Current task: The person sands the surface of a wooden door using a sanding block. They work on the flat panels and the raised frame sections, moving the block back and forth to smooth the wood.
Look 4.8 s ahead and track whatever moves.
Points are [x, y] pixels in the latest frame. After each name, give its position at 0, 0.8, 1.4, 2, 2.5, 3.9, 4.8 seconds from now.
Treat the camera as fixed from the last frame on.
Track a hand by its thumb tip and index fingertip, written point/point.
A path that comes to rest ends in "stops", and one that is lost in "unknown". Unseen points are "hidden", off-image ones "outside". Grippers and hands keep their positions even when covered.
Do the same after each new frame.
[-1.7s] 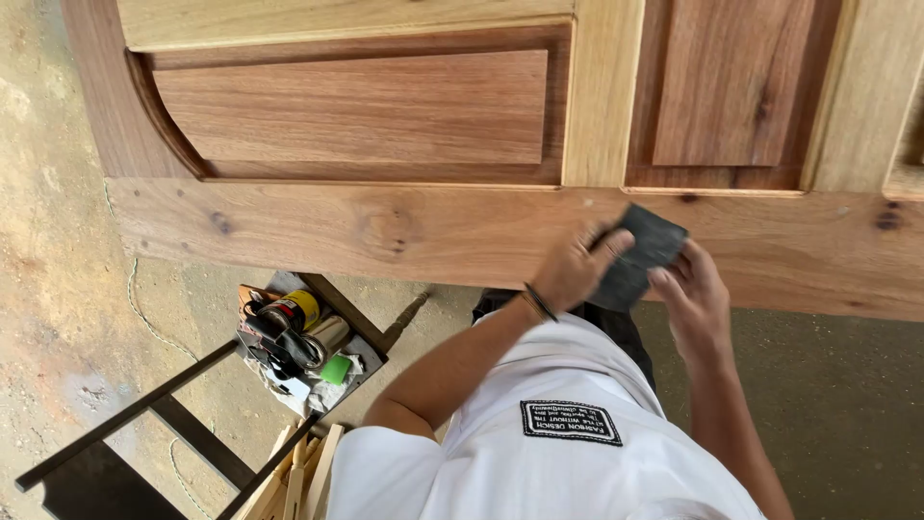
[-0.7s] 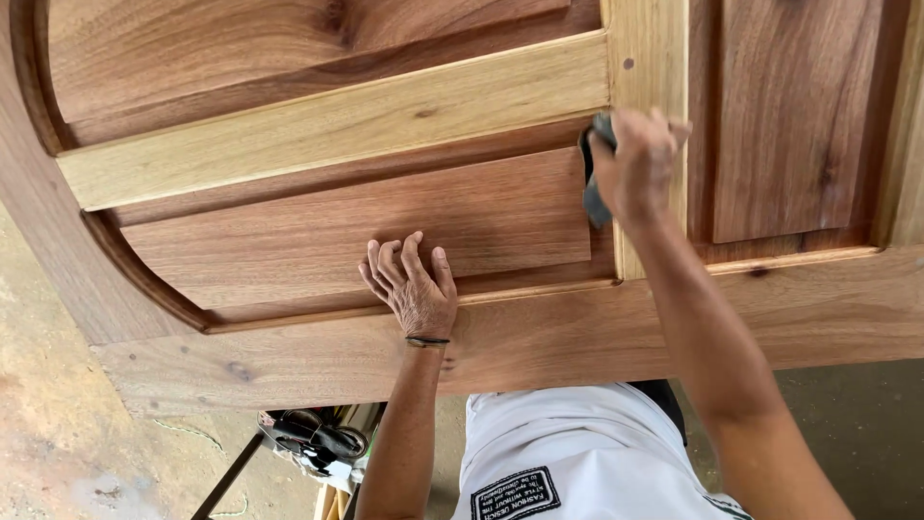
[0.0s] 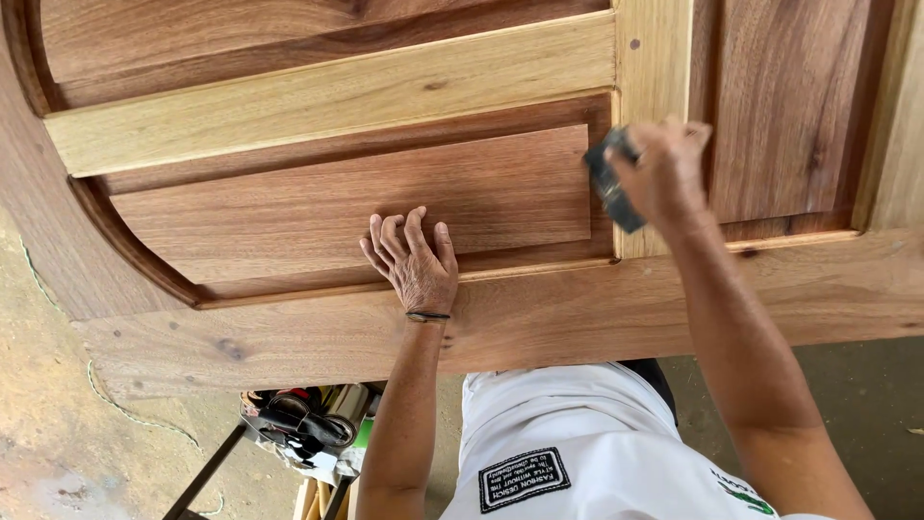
dark gray folded sandpaper: [612, 179] [598, 152] [592, 125] [634, 195] [692, 262] [693, 177] [692, 29]
left hand: [439, 226]/[422, 210] [438, 230]/[421, 215] [440, 228]/[421, 214] [443, 228]/[426, 215] [513, 181]/[499, 161] [534, 157]/[509, 139] [535, 165]/[510, 145]
right hand: [614, 159]/[630, 151] [599, 118]/[605, 126] [611, 123]/[606, 115] [639, 153]/[666, 156] [702, 227]/[708, 220] [710, 135]/[711, 143] outside

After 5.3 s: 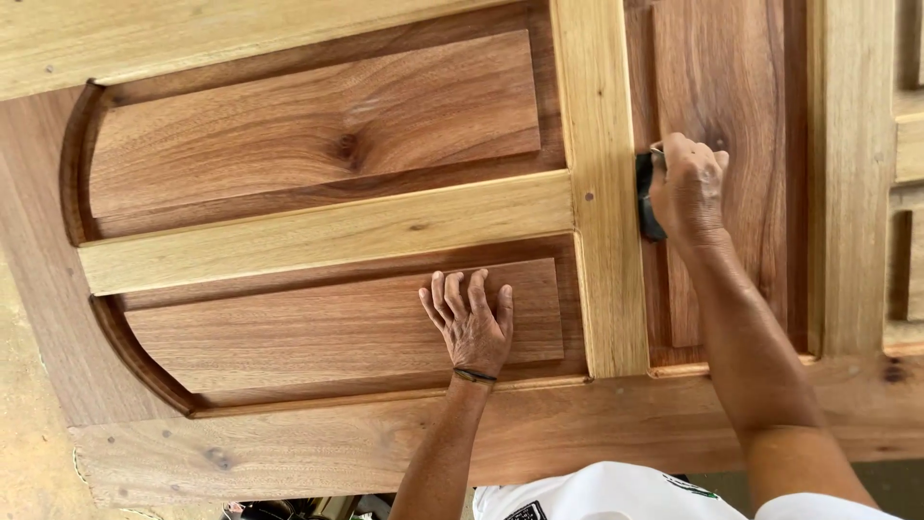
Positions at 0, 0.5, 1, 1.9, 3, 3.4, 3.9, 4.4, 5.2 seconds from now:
dark gray folded sandpaper: [647, 195] [642, 140] [641, 183] [679, 338] [679, 350] [704, 349] [678, 344] [673, 353] [736, 346]
left hand: [505, 288]/[483, 272] [501, 284]/[477, 270] [500, 289]/[476, 275] [538, 380]/[511, 359] [538, 377]/[515, 364] stops
right hand: [652, 154]/[664, 158] [653, 94]/[653, 107] [653, 142]/[655, 159] [668, 316]/[673, 308] [653, 346]/[647, 319] [687, 355]/[693, 341] [668, 355]/[670, 340] [657, 356]/[667, 348] [705, 348]/[709, 333]

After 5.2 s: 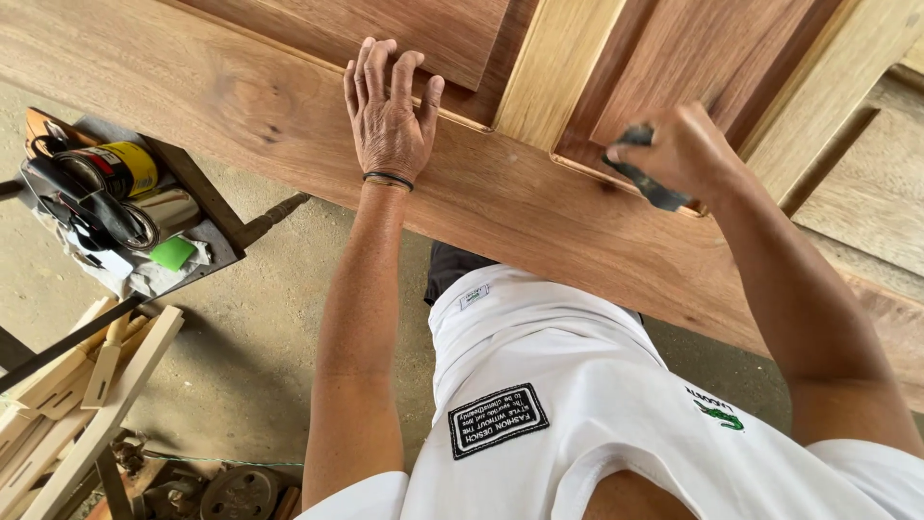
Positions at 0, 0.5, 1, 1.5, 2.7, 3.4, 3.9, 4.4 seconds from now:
dark gray folded sandpaper: [642, 170] [561, 194] [520, 182] [519, 163] [629, 160] [607, 138] [649, 144] [608, 149]
left hand: [438, 80]/[423, 61] [504, 135]/[490, 111] [532, 164]/[516, 156] [531, 148]/[515, 148] [515, 102]/[511, 77] [538, 108]/[530, 83] [521, 105]/[511, 74] [520, 105]/[510, 74]
right hand: [614, 158]/[626, 151] [554, 157]/[558, 153] [479, 213]/[548, 161] [489, 204]/[537, 153] [613, 174]/[624, 167] [594, 165]/[597, 152] [639, 138]/[691, 111] [594, 119]/[610, 130]

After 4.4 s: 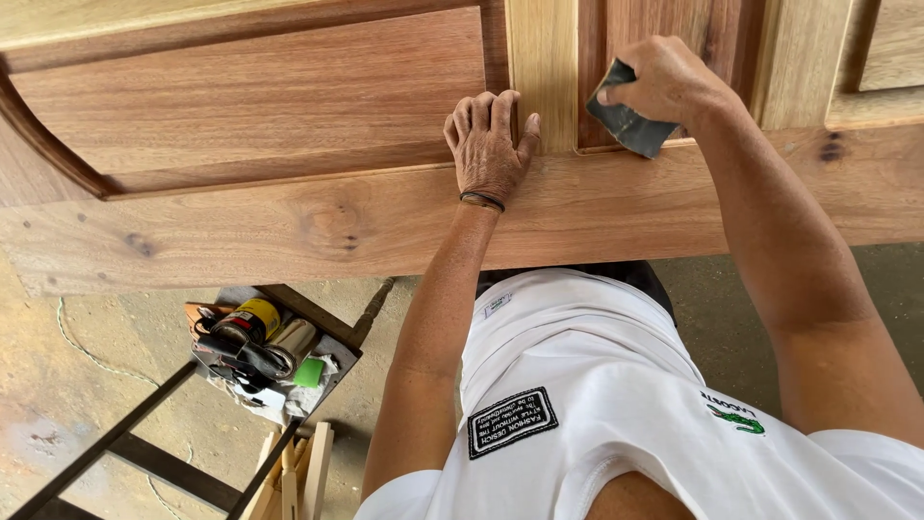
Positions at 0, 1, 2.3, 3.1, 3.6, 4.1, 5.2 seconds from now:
dark gray folded sandpaper: [630, 114] [628, 131] [645, 79] [629, 97] [566, 87] [563, 94] [571, 109]
left hand: [533, 118]/[514, 100] [533, 112]/[507, 96] [539, 110]/[512, 94] [611, 73]/[608, 59] [577, 49]/[566, 29] [598, 73]/[581, 45] [590, 74]/[587, 66]
right hand: [604, 97]/[623, 97] [585, 118]/[597, 106] [599, 101]/[610, 76] [638, 74]/[654, 39] [680, 158]/[722, 126] [683, 155]/[728, 125] [685, 435]/[676, 438]

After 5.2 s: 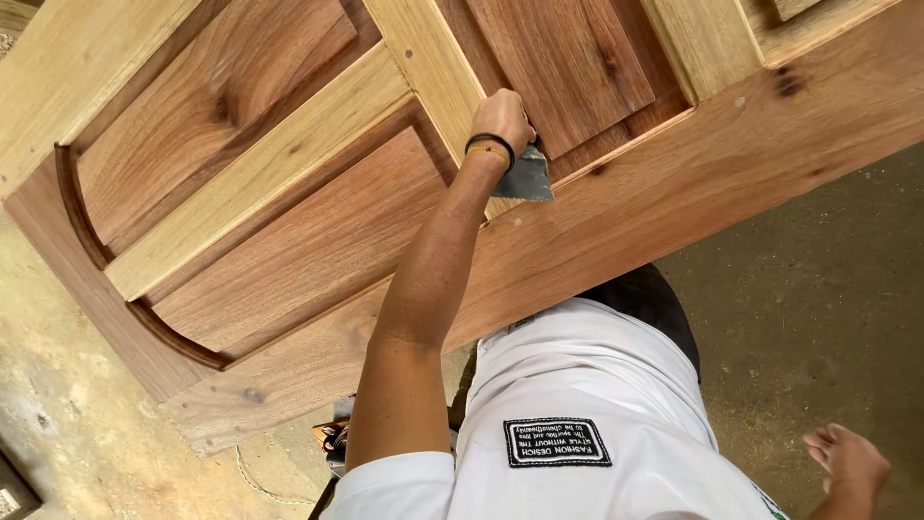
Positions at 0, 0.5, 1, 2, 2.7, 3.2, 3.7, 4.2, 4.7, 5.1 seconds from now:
dark gray folded sandpaper: [525, 172] [522, 175] [520, 182] [557, 209] [667, 224] [694, 225] [653, 211] [555, 253] [514, 263] [544, 167]
left hand: [527, 138]/[520, 135] [526, 136]/[520, 132] [518, 142]/[518, 139] [556, 170]/[559, 164] [586, 196]/[543, 156] [549, 179]/[530, 147] [522, 140]/[517, 146] [530, 235]/[545, 237] [506, 251]/[538, 273] [355, 280]/[352, 243]
right hand: [832, 432]/[824, 439] [818, 364]/[818, 361] [796, 351]/[794, 350] [751, 246]/[737, 261] [687, 219]/[700, 232] [712, 218]/[714, 222] [670, 202]/[666, 201] [561, 239]/[560, 220] [519, 281]/[511, 245] [546, 169]/[563, 170]

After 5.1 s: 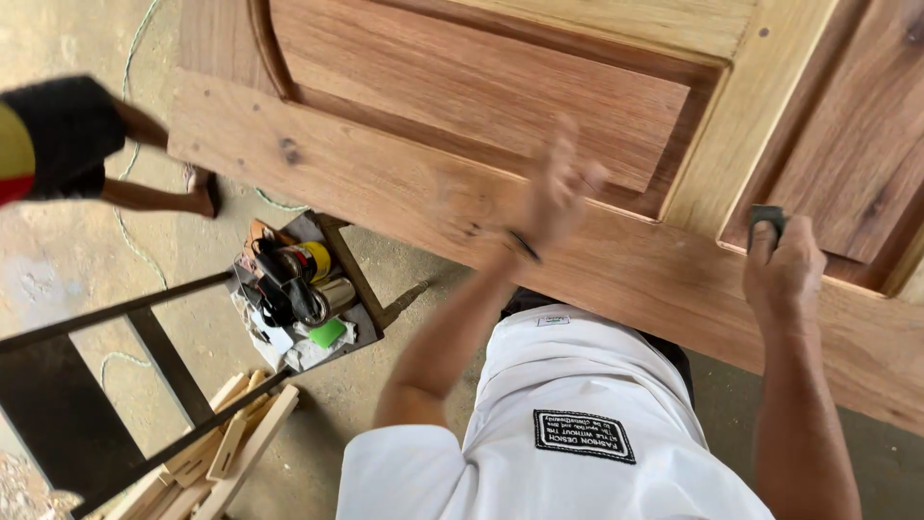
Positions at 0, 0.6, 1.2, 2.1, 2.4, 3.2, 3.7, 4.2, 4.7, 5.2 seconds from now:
dark gray folded sandpaper: [765, 224] [758, 251] [756, 227] [788, 184] [762, 251] [763, 225] [746, 222] [792, 287] [816, 267] [775, 257]
right hand: [768, 227]/[774, 241] [767, 223]/[777, 243] [767, 203]/[771, 208] [786, 157]/[793, 170] [753, 216]/[757, 231] [746, 206]/[745, 217] [769, 191]/[770, 209] [771, 250]/[773, 262] [835, 273]/[827, 267] [788, 254]/[773, 251]

